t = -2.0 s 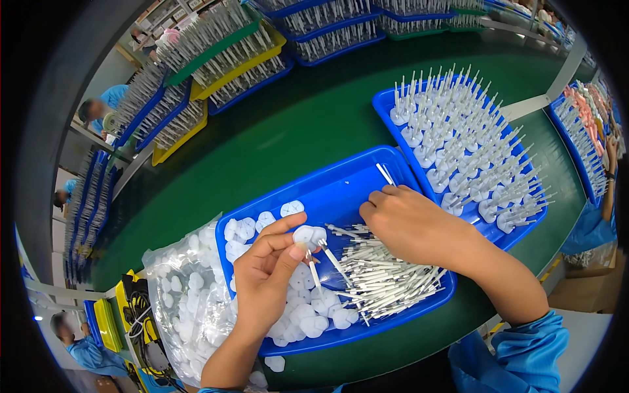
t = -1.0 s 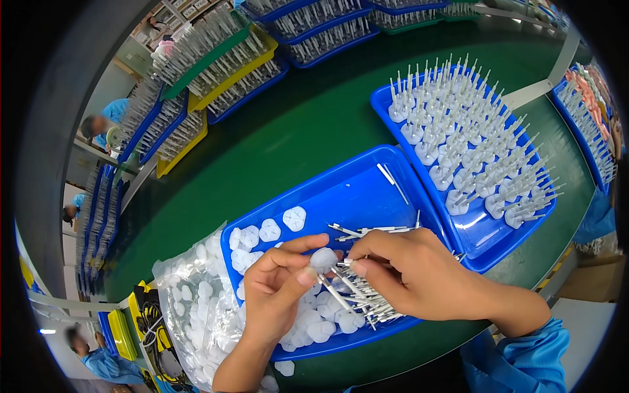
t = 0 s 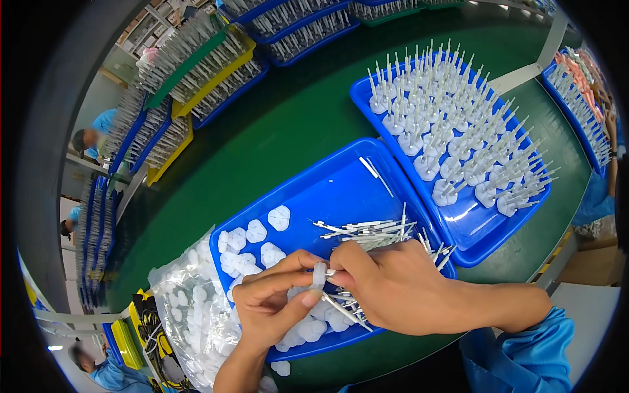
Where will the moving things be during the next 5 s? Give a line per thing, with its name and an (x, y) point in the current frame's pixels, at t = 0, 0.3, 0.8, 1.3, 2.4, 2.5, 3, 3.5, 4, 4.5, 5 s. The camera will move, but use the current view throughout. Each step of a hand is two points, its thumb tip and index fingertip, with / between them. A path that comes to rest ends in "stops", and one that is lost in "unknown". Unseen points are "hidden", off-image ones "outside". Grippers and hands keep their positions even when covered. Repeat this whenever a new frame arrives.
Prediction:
white plastic three-lobed base: (319, 276) (316, 271) (315, 271) (318, 280) (469, 198) stops
white plastic three-lobed base: hidden hidden hidden hidden hidden hidden (286, 259) (308, 250) (315, 255) (312, 261) (316, 270)
thin white pin: (331, 272) (327, 268) hidden hidden (488, 193) (489, 194) hidden hidden hidden hidden hidden
thin white pin: hidden hidden hidden hidden hidden hidden (333, 234) (336, 243) (334, 257) (332, 266) (331, 265)
left hand: (318, 296)/(315, 274) (319, 293)/(311, 269) (324, 294)/(316, 278) (332, 297)/(319, 271) (294, 285)/(282, 259) (296, 287)/(285, 261) (287, 263)/(276, 252) (282, 247)/(302, 242) (311, 275)/(305, 258) (315, 283)/(303, 261) (318, 292)/(309, 268)
right hand: (340, 280)/(353, 266) (335, 277)/(342, 264) (338, 279)/(333, 269) (337, 282)/(333, 274) (480, 210)/(485, 203) (480, 210)/(487, 202) (346, 224)/(340, 211) (350, 248)/(341, 242) (343, 267)/(350, 260) (341, 271)/(349, 263) (337, 273)/(345, 263)

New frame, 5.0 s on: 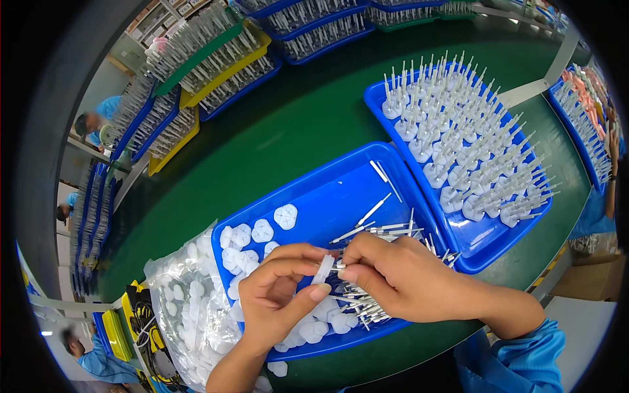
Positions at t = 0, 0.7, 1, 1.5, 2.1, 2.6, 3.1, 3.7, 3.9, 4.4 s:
white plastic three-lobed base: (323, 270) (330, 277) (326, 275) (329, 277) (300, 261) (321, 252) (320, 262) (324, 273) (321, 279) (326, 274)
thin white pin: (339, 266) (342, 274) (340, 271) (335, 274) (330, 277) (341, 279) (340, 282) hidden hidden hidden
thin white pin: hidden hidden hidden hidden hidden (350, 245) (344, 261) (340, 269) (338, 278) (338, 272)
left hand: (324, 293)/(318, 268) (329, 301)/(328, 273) (331, 298)/(320, 268) (339, 299)/(335, 284) (296, 271)/(287, 247) (309, 263)/(315, 251) (307, 274)/(306, 259) (328, 294)/(322, 271) (318, 296)/(317, 274) (326, 297)/(323, 273)
right hand: (346, 274)/(353, 265) (346, 280)/(360, 274) (343, 277)/(347, 268) (352, 284)/(351, 275) (376, 223)/(366, 214) (377, 257)/(353, 239) (367, 269)/(352, 258) (348, 277)/(358, 266) (344, 283)/(353, 276) (344, 282)/(356, 270)

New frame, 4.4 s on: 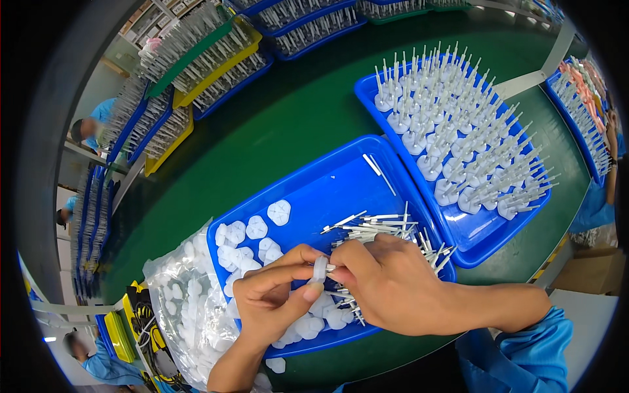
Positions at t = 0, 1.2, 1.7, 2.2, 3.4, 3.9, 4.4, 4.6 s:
white plastic three-lobed base: (319, 270) (311, 273) (292, 240) (305, 258) (310, 267) (320, 271) (316, 269) (312, 268)
thin white pin: (331, 267) hidden (313, 267) (330, 285) hidden hidden hidden hidden
thin white pin: hidden hidden hidden (324, 258) (327, 265) (333, 268) (344, 279) (349, 283)
left hand: (320, 293)/(316, 269) (315, 287)/(305, 259) (275, 245)/(279, 225) (290, 266)/(290, 260) (315, 289)/(304, 266) (317, 290)/(315, 270) (326, 286)/(309, 260) (324, 288)/(313, 270)
right hand: (338, 278)/(350, 266) (345, 277)/(339, 265) (392, 218)/(380, 205) (348, 269)/(334, 254) (335, 275)/(346, 263) (345, 276)/(352, 262) (340, 270)/(339, 261) (340, 273)/(340, 266)

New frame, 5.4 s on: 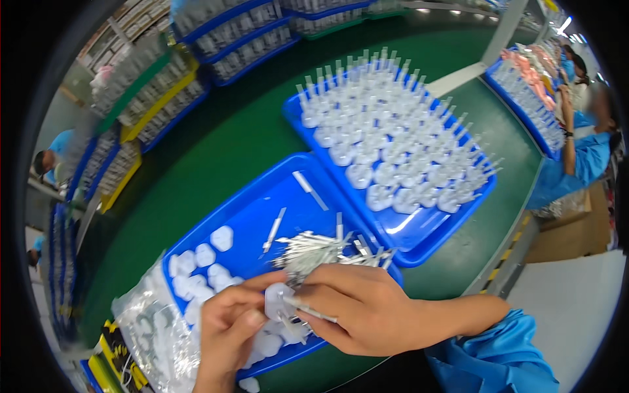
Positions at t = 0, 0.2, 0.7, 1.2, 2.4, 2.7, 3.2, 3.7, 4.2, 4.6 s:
white plastic three-lobed base: (279, 302) (396, 236) (394, 221) stops
white plastic three-lobed base: hidden hidden hidden (229, 266) (260, 280) (262, 286) (262, 291) (268, 289) (263, 289) (265, 293)
thin white pin: (314, 312) (422, 228) hidden hidden hidden hidden hidden hidden hidden hidden
left hand: (254, 312)/(261, 295) (241, 293)/(224, 270) (238, 295)/(223, 267) (205, 270)/(227, 241) (265, 301)/(250, 278) (269, 306)/(255, 282) (259, 312)/(258, 289) (271, 311)/(263, 286) (277, 309)/(259, 288) (280, 308)/(265, 290)
right hand: (319, 311)/(304, 296) (410, 252)/(408, 239) (432, 222)/(431, 210) (283, 244)/(279, 238) (286, 282)/(294, 275) (282, 284)/(291, 275) (287, 294)/(291, 280) (290, 294)/(293, 281) (289, 288)/(284, 280) (292, 291)/(284, 284)

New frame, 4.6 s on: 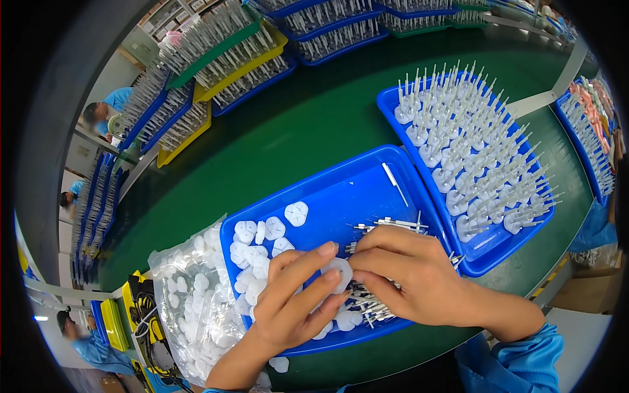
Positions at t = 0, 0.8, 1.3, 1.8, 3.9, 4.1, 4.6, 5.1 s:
white plastic three-lobed base: (336, 275) (319, 242) (325, 259) (329, 267) (334, 275) (324, 268) (311, 236) (322, 254)
thin white pin: hidden (344, 264) (352, 278) hidden hidden hidden hidden hidden
thin white pin: hidden (376, 215) (350, 257) (347, 264) hidden (350, 269) (330, 262) (350, 275)
left hand: (343, 292)/(340, 271) (306, 251)/(318, 238) (315, 274)/(314, 259) (333, 287)/(327, 264) (343, 295)/(335, 269) (330, 283)/(316, 254) (299, 245)/(304, 229) (307, 265)/(308, 259)
right hand: (363, 278)/(359, 269) (390, 230)/(382, 221) (364, 267)/(364, 260) (356, 271)/(365, 264) (360, 278)/(358, 269) (370, 264)/(362, 251) (402, 230)/(394, 218) (362, 270)/(355, 257)

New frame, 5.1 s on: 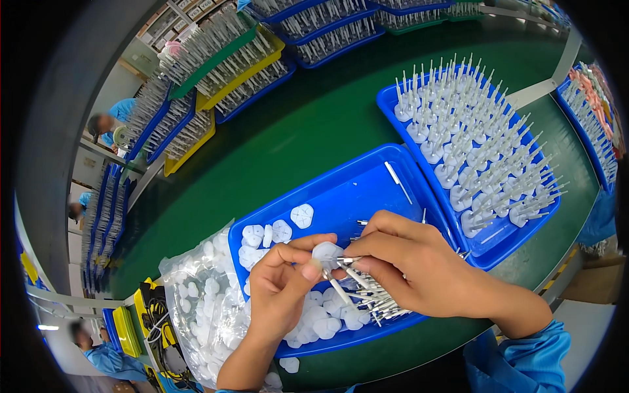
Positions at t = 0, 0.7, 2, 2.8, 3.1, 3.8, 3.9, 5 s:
white plastic three-lobed base: (327, 255) (331, 269) (335, 271) (463, 262) (498, 226) stops
white plastic three-lobed base: hidden hidden hidden hidden hidden (301, 241) (306, 243) (327, 259)
thin white pin: (348, 260) (349, 266) hidden (493, 254) (515, 225) hidden hidden hidden
left hand: (312, 267)/(313, 261) (336, 289)/(328, 266) (345, 289)/(338, 274) (318, 270)/(307, 247) (313, 271)/(299, 249) (294, 252)/(299, 221) (287, 245)/(306, 226) (329, 279)/(319, 260)
right hand: (366, 269)/(358, 257) (357, 276)/(373, 264) (361, 277)/(361, 267) (486, 277)/(486, 265) (510, 237)/(512, 238) (522, 247)/(523, 236) (422, 251)/(418, 233) (366, 270)/(369, 262)

